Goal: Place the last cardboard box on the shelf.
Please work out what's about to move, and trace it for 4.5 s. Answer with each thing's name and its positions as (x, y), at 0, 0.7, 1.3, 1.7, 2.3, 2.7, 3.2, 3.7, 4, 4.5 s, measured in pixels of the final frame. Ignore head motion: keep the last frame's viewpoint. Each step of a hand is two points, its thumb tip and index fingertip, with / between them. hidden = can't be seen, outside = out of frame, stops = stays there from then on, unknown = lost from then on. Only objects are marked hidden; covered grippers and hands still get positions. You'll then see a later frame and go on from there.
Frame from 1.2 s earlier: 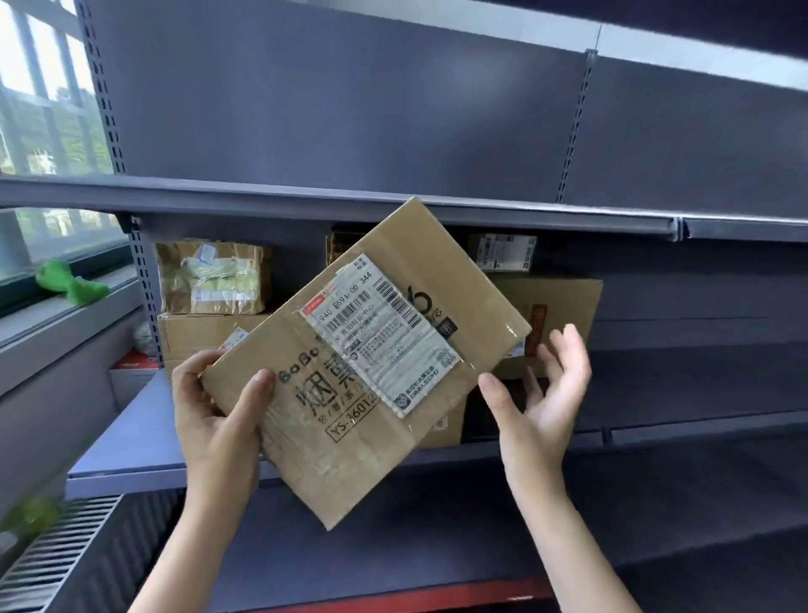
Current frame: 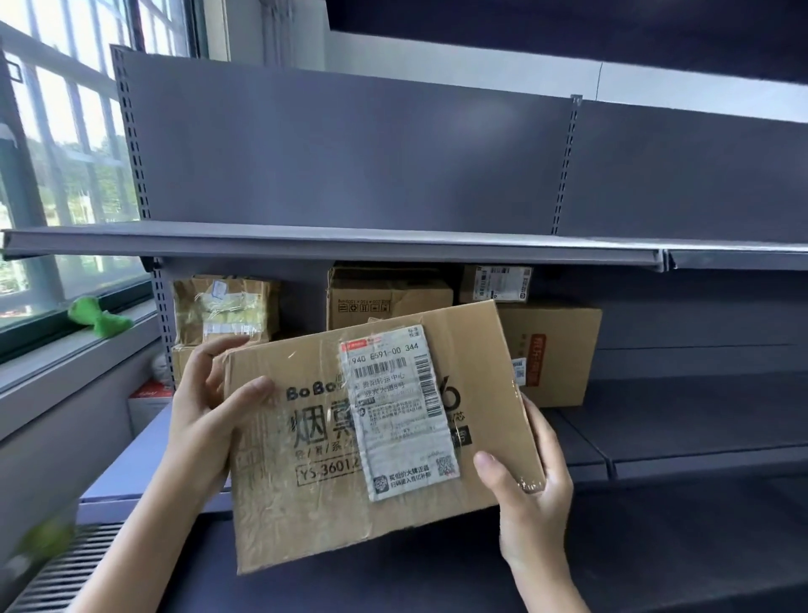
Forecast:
brown BoBo cardboard box with white shipping label: (379, 435) (328, 476) (310, 465) (373, 431) (284, 420) (103, 429) (100, 434) (195, 421) (204, 420) (226, 408)
left hand: (271, 383)/(252, 344) (205, 541)/(175, 477) (180, 524)/(162, 464) (261, 467)/(244, 417) (164, 464)/(144, 416) outside (12, 472)/outside (131, 445)/(115, 416) (144, 441)/(126, 417) (171, 422)/(149, 408)
right hand: (471, 460)/(512, 397) (408, 516)/(449, 457) (393, 511)/(436, 453) (453, 485)/(497, 431) (365, 467)/(413, 412) (174, 477)/(241, 421) (156, 468)/(209, 423) (237, 455)/(270, 423) (243, 453)/(271, 426) (264, 433)/(294, 409)

